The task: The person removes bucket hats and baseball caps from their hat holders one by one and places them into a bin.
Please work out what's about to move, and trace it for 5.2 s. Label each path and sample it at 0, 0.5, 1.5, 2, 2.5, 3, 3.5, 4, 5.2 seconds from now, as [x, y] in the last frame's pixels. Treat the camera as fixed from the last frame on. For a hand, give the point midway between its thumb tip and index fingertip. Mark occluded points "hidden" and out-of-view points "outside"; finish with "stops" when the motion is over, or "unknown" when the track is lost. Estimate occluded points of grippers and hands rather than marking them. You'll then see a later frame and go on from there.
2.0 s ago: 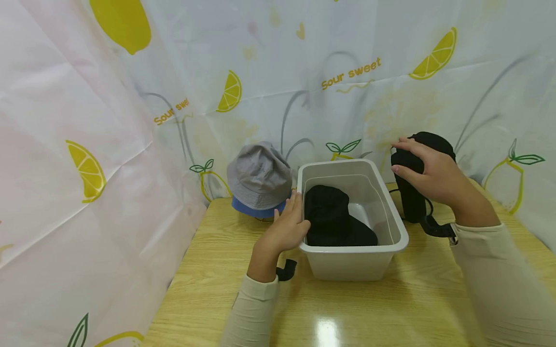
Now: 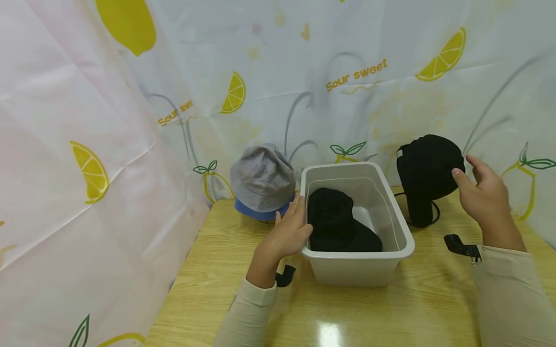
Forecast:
black baseball cap with white letter: [428, 172] [429, 172] [423, 174] [422, 175] [421, 175] [420, 176] [425, 179] [431, 169] [445, 143]
right hand: [461, 159] [459, 161] [452, 171] [453, 162] [446, 166] [446, 162] [450, 148] [458, 131] [494, 89]

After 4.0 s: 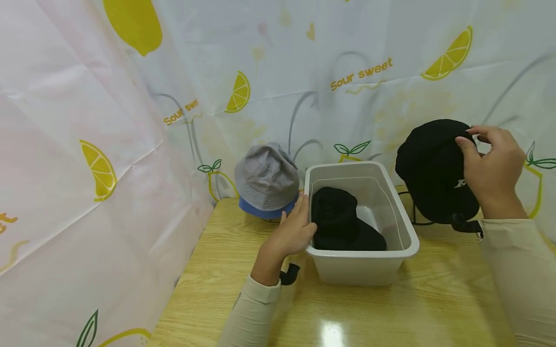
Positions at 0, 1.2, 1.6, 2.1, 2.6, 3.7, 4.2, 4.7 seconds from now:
black baseball cap with white letter: [436, 169] [451, 142] [446, 138] [436, 136] [414, 137] [374, 152] [358, 162] [358, 172]
right hand: [463, 131] [500, 88] [498, 78] [488, 72] [465, 77] [410, 95] [386, 110] [381, 123]

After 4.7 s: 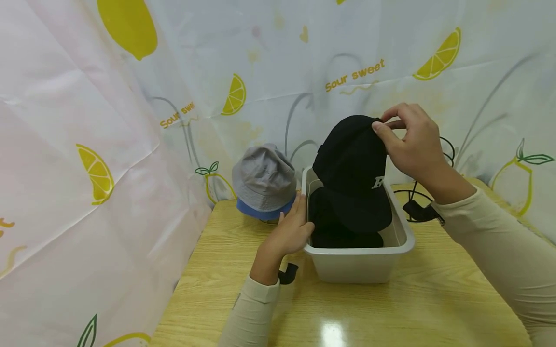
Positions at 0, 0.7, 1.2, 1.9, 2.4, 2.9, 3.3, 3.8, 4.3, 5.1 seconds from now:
black baseball cap with white letter: [353, 171] [350, 182] [348, 190] [347, 201] [344, 206] [343, 207] [342, 207] [340, 210] [340, 212] [340, 214]
right hand: [375, 122] [368, 136] [363, 145] [358, 163] [355, 171] [351, 176] [348, 178] [334, 181] [326, 192] [324, 201]

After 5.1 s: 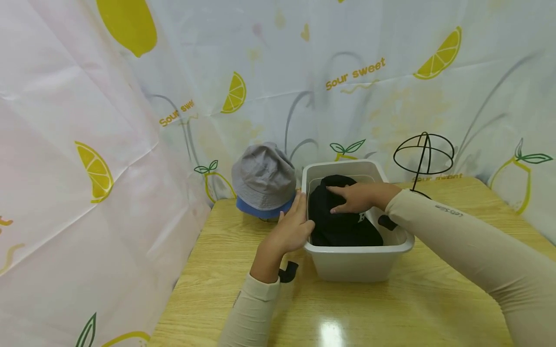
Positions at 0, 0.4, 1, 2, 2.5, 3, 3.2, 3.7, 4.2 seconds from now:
right hand: [324, 200] [324, 207] [324, 211] [326, 197] [344, 181] [370, 181] [377, 181] [382, 190] [379, 194]

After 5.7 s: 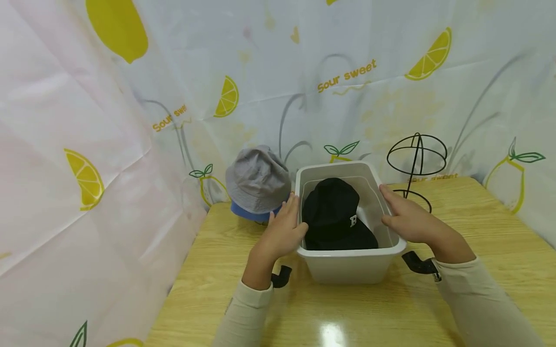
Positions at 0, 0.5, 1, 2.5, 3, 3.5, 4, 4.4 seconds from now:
gray bucket hat: [258, 179] [258, 179] [258, 179] [264, 181] [265, 181] [264, 176] [264, 165] [266, 158]
left hand: [296, 207] [295, 203] [286, 190] [257, 152] [257, 148] [249, 137] [242, 124] [242, 115]

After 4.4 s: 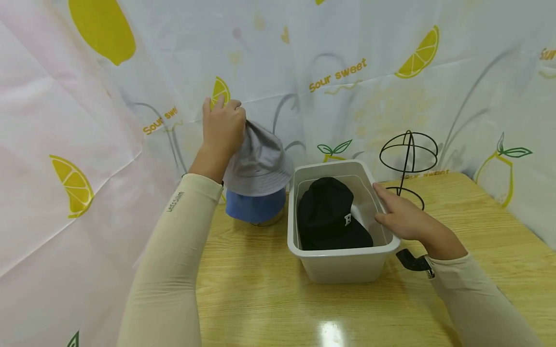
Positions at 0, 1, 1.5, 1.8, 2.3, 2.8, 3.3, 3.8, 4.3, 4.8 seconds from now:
gray bucket hat: [259, 159] [275, 150] [289, 151] [299, 154] [309, 166] [325, 186] [336, 191] [337, 197] [337, 202] [334, 208]
left hand: [234, 117] [249, 99] [263, 97] [274, 98] [289, 109] [309, 130] [323, 135] [331, 140] [331, 147] [326, 163]

